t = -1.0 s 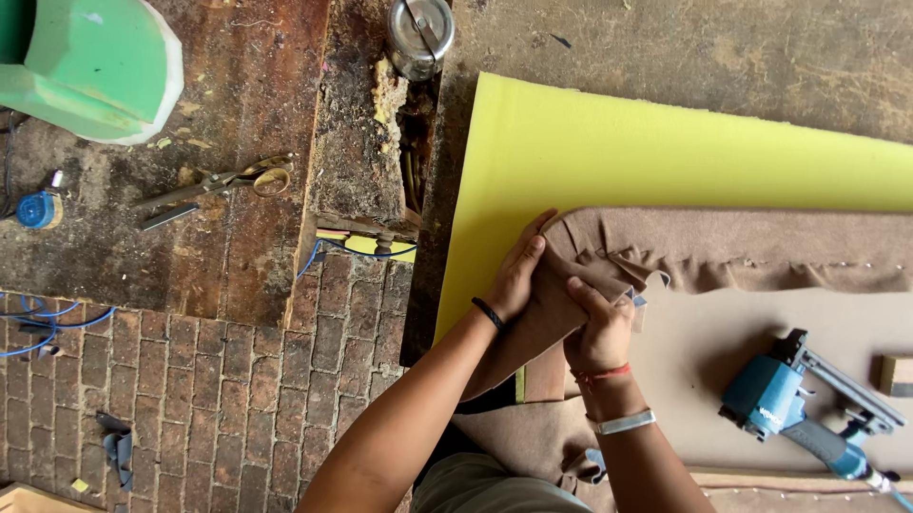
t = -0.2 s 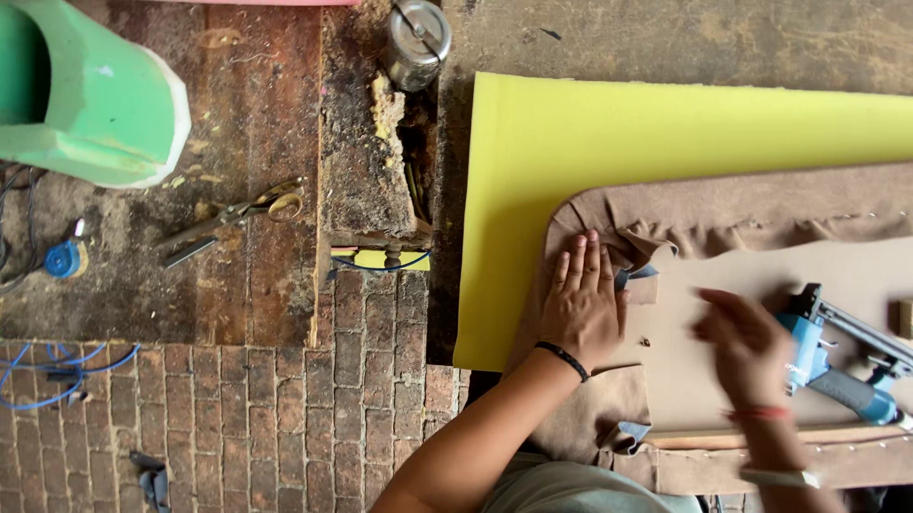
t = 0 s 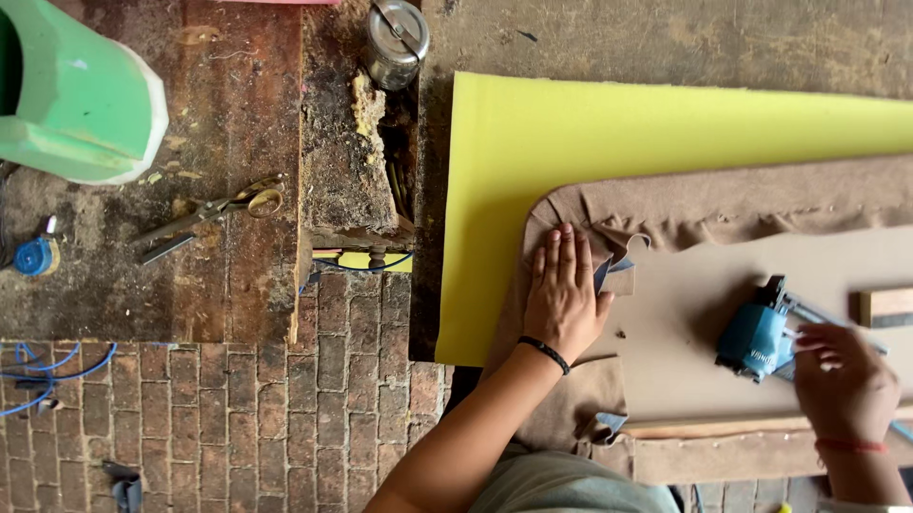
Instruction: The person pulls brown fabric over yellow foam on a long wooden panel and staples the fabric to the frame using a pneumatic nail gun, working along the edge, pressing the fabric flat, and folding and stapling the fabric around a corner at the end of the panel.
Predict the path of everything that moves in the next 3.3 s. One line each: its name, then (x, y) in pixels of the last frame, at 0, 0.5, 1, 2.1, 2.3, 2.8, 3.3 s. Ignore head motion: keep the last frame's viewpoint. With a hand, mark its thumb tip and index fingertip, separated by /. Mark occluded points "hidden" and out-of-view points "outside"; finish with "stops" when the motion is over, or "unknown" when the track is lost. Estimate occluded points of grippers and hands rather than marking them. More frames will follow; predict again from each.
blue pneumatic nail gun: (782, 342) (782, 342) (782, 342) (782, 342) (782, 342) (728, 306) (616, 251)
brown upholstery fabric: (616, 218) (603, 203) (598, 207) (617, 215) (621, 213) (630, 212) (638, 197)
left hand: (608, 289)/(577, 235) (568, 247)/(564, 236) (575, 245)/(574, 243) (564, 229)/(528, 185) (570, 237)/(527, 188) (577, 234)/(528, 190) (587, 238)/(539, 188)
right hand: (801, 339)/(795, 331) (729, 308)/(735, 282) (526, 226)/(563, 224) (625, 256)/(628, 245) (773, 344)/(791, 309) (701, 318)/(720, 295) (623, 264)/(645, 249)

